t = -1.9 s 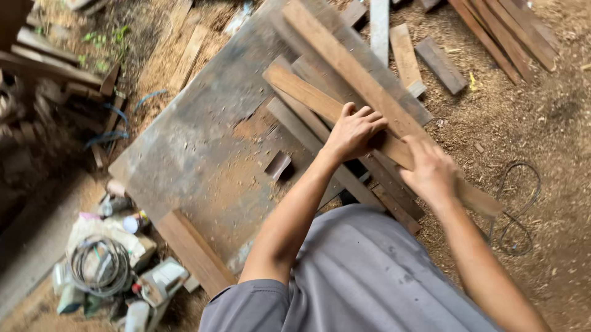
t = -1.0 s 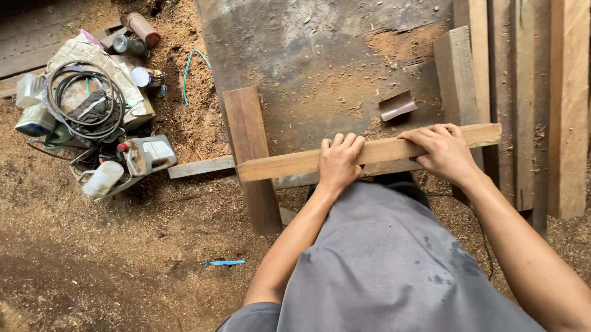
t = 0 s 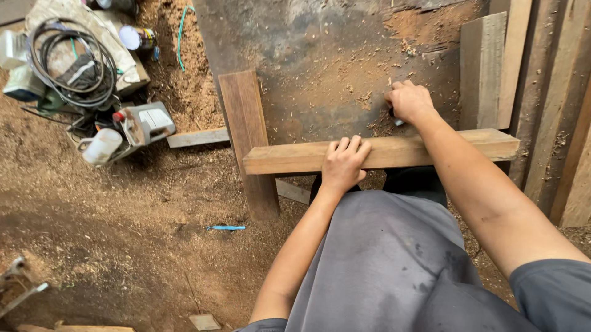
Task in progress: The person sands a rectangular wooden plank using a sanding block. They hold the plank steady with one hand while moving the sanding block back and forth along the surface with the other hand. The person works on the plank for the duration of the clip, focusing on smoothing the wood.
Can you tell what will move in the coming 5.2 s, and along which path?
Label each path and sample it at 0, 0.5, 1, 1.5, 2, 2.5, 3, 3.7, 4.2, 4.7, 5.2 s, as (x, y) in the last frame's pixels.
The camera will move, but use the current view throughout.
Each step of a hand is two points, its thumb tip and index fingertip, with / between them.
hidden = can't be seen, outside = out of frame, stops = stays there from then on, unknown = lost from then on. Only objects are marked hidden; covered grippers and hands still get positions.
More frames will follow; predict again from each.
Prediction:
light brown wooden plank: (380, 152) (371, 161) (368, 166) (372, 164) (370, 160) (375, 163) (375, 165) (372, 160) (372, 158) (370, 157) (379, 157)
dark curled piece of sandpaper: (397, 103) (362, 170) (354, 186) (370, 172) (380, 184) (367, 183) (405, 167) (419, 157) (352, 172) (367, 170) (451, 160)
left hand: (357, 166)/(365, 147) (354, 179)/(350, 157) (341, 182)/(342, 153) (362, 174)/(356, 154) (360, 166)/(353, 154) (357, 176)/(355, 153) (348, 176)/(347, 153) (342, 171)/(343, 152) (349, 168)/(345, 153) (347, 170)/(346, 149) (374, 178)/(372, 144)
right hand: (392, 106)/(388, 103) (374, 155)/(369, 145) (365, 168)/(363, 157) (368, 160)/(368, 144) (369, 179)/(364, 163) (367, 171)/(370, 168) (396, 153)/(397, 156) (399, 147)/(402, 148) (361, 166)/(357, 162) (374, 164)/(366, 159) (427, 150)/(427, 150)

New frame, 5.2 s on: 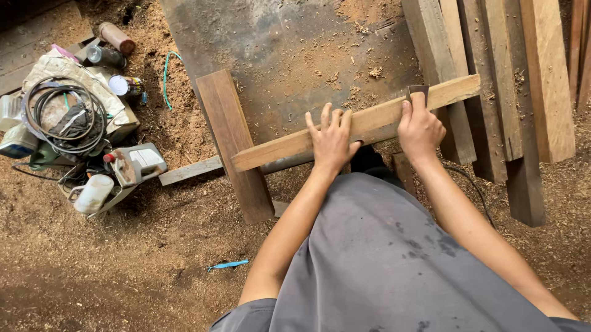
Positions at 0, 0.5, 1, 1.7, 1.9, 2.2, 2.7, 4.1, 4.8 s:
light brown wooden plank: (357, 123) (355, 119) (356, 120) (353, 112) (356, 115) (357, 125) (373, 112) (387, 118) (365, 114)
dark curled piece of sandpaper: (417, 97) (405, 93) (387, 100) (440, 80) (380, 96) (374, 109) (398, 95) (310, 144) (336, 125)
left hand: (358, 145)/(348, 110) (353, 127)/(356, 108) (358, 129)/(356, 109) (358, 123)/(349, 102) (361, 128)/(353, 104) (363, 139)/(360, 104) (349, 135)/(349, 110) (301, 167)/(280, 131) (305, 161)/(276, 128)
right hand: (397, 104)/(398, 106) (401, 108)/(394, 108) (384, 112)/(383, 111) (419, 88)/(421, 90) (378, 109)/(381, 108) (383, 120)/(383, 112) (397, 114)/(396, 75) (319, 156)/(301, 129) (340, 141)/(330, 107)

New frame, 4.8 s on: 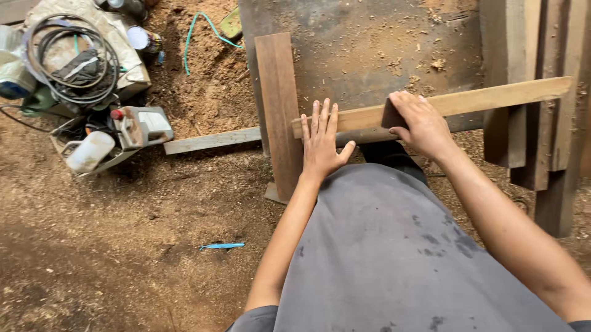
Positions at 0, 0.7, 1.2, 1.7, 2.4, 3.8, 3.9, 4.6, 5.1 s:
light brown wooden plank: (432, 107) (427, 114) (432, 113) (425, 109) (422, 103) (418, 106) (425, 105) (426, 104) (422, 116)
dark curled piece of sandpaper: (393, 114) (411, 121) (439, 114) (470, 100) (466, 90) (436, 100) (445, 100) (488, 87) (478, 97)
left hand: (352, 144)/(333, 104) (395, 141)/(394, 95) (420, 139)/(430, 91) (420, 119)/(422, 92) (414, 113)/(413, 91) (419, 115)/(410, 95) (420, 116)/(412, 96) (423, 117)/(412, 94) (410, 135)/(416, 106)
right hand: (392, 131)/(392, 94) (415, 139)/(413, 105) (446, 130)/(443, 94) (468, 118)/(467, 79) (466, 107)/(465, 81) (449, 98)/(443, 91) (450, 99)/(445, 89) (493, 84)/(482, 80) (460, 112)/(451, 94)

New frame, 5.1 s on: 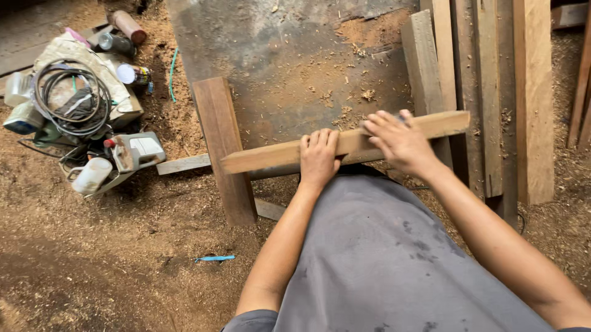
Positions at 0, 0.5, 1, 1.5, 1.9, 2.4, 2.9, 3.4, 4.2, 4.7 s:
light brown wooden plank: (346, 142) (355, 135) (348, 125) (347, 137) (344, 145) stops
dark curled piece of sandpaper: (392, 124) (353, 138) (385, 103) (362, 134) (394, 129) (418, 130) (460, 124) (475, 114) (437, 114) (411, 136)
left hand: (339, 160)/(338, 134) (347, 149)/(342, 126) (362, 148)/(345, 100) (351, 157)/(352, 115) (353, 169)/(346, 120) (346, 167)/(338, 120) (348, 168)/(340, 119) (359, 162)/(357, 115) (355, 162)/(355, 115) (360, 164)/(359, 115)
right hand: (376, 139)/(369, 122) (365, 146)/(357, 130) (375, 113)/(375, 108) (366, 144)/(359, 134) (392, 127)/(393, 120) (417, 126)/(420, 117) (463, 117)/(461, 113) (478, 111)/(475, 106) (445, 106)/(440, 102) (428, 124)/(415, 125)

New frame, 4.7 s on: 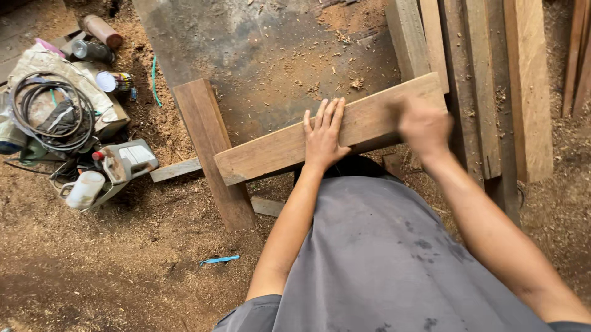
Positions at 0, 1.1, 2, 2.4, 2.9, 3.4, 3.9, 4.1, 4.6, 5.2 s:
light brown wooden plank: (331, 130) (332, 128) (336, 129) (334, 127) (339, 129) (339, 124) (339, 121) (340, 119) (338, 116) (331, 105)
dark curled piece of sandpaper: (397, 115) (360, 119) (361, 119) (363, 120) (374, 118) (349, 129) (368, 103) (365, 97) (347, 107) (395, 55)
left hand: (349, 149)/(341, 100) (303, 168)/(287, 125) (301, 174)/(284, 130) (312, 162)/(303, 114) (336, 154)/(329, 105) (334, 146)/(335, 99) (337, 146)/(334, 97) (339, 147)/(338, 94) (333, 142)/(334, 89) (331, 119)/(330, 91)
right hand: (413, 101)/(400, 103) (359, 112)/(359, 112) (355, 122)/(347, 118) (364, 120)/(354, 111) (369, 125)/(366, 117) (357, 135)/(343, 125) (377, 103)/(367, 97) (359, 110)/(352, 100) (349, 124)/(343, 113) (398, 65)/(391, 55)

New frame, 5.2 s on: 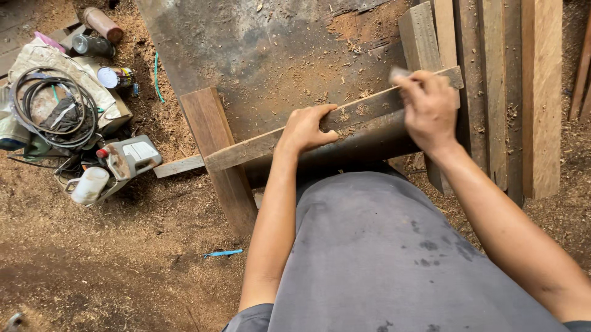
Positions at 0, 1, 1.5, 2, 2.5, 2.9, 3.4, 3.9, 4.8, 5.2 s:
light brown wooden plank: (334, 121) (336, 118) (336, 123) (333, 126) (346, 134) (338, 141) (331, 146) (323, 145) (352, 127) (354, 126)
dark curled piece of sandpaper: (401, 79) (417, 94) (367, 116) (350, 120) (339, 137) (305, 150) (297, 153) (330, 146) (386, 119) (411, 113)
left hand: (334, 136)/(334, 106) (339, 131)/(336, 106) (339, 135)/(339, 109) (334, 149)/(324, 109) (318, 166)/(301, 123) (297, 174)/(280, 132) (273, 176)/(256, 138) (278, 155)/(263, 129) (362, 141)/(358, 103) (359, 136)/(359, 108)
right hand: (403, 90)/(397, 79) (424, 83)/(422, 82) (379, 108)/(385, 100) (357, 116)/(364, 110) (345, 132)/(354, 127) (308, 140)/(317, 137) (298, 144)/(306, 139) (333, 142)/(338, 133) (391, 132)/(393, 121) (398, 125)/(407, 89)

